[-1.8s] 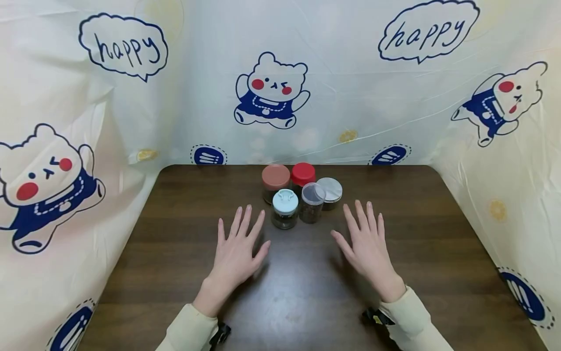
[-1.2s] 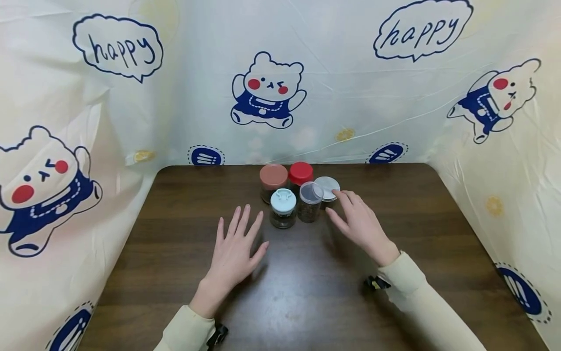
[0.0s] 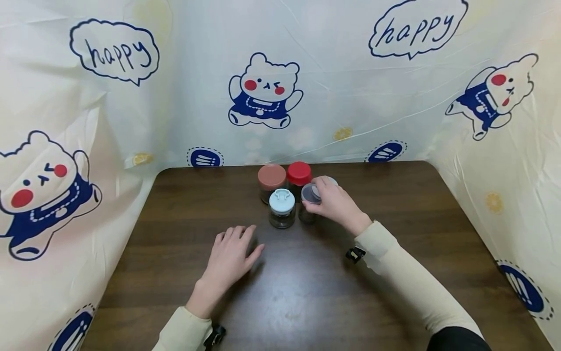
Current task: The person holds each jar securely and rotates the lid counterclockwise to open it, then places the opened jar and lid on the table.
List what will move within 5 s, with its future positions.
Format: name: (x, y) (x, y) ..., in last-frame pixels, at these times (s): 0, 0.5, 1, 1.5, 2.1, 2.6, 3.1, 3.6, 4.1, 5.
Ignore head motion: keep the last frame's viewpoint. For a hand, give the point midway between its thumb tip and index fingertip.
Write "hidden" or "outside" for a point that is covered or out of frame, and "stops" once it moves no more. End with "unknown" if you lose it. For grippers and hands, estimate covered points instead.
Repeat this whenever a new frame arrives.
tall clear plastic jar: (309, 210) (310, 220) (306, 239) (302, 244) (302, 243) (301, 243) (296, 239) (290, 240) stops
translucent plastic lid: (313, 193) (323, 207) (326, 228) (323, 233) (318, 233) (317, 234) (303, 225) (294, 226) (292, 223) (294, 228)
left hand: (250, 238) (250, 238) (248, 238) (260, 231) (294, 244) (292, 247) (291, 240) (289, 237) (288, 235) (291, 240)
right hand: (301, 193) (307, 208) (308, 226) (305, 230) (300, 231) (299, 230) (307, 218) (293, 217) (277, 227) (278, 231)

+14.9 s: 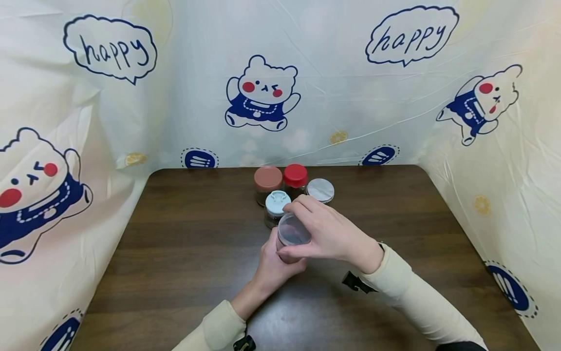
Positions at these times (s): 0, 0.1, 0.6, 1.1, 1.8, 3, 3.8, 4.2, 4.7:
translucent plastic lid: (295, 230) (295, 230) (296, 231) (295, 233) (322, 210) (393, 193) stops
right hand: (275, 233) (275, 232) (276, 233) (275, 233) (304, 209) (385, 201) (381, 198) (381, 194) (362, 195)

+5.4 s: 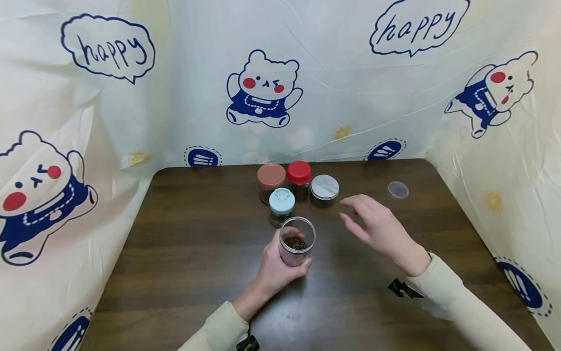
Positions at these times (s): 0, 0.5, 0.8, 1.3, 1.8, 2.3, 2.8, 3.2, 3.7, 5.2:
tall clear plastic jar: (296, 243) (300, 243) (301, 244) (299, 245) (303, 246) (311, 240) (347, 211) (385, 193) (428, 181) (428, 181)
left hand: (297, 248) (300, 248) (301, 248) (300, 249) (302, 252) (294, 248) (275, 232) (263, 224) (259, 226) unknown
right hand: (333, 211) (305, 236) (299, 238) (293, 239) (296, 241) (306, 232) (346, 206) (388, 186) (432, 170) (436, 171)

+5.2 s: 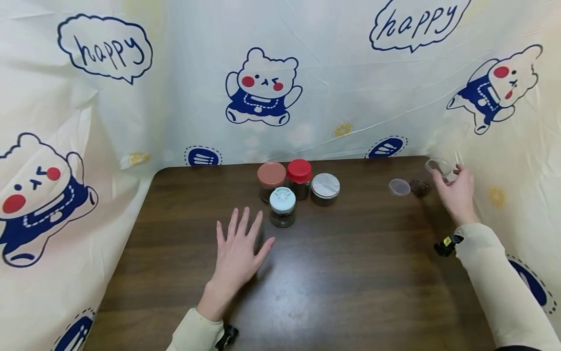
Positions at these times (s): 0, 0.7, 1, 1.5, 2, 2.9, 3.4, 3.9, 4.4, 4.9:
short jar with silver lid: (325, 189) (325, 189) (325, 189) (325, 189) (324, 189) (328, 194) (329, 206) (324, 220) (320, 228) (319, 230)
right hand: (439, 168) (393, 181) (360, 185) (325, 185) (315, 186) (318, 189) (321, 201) (317, 217) (313, 225) (311, 226)

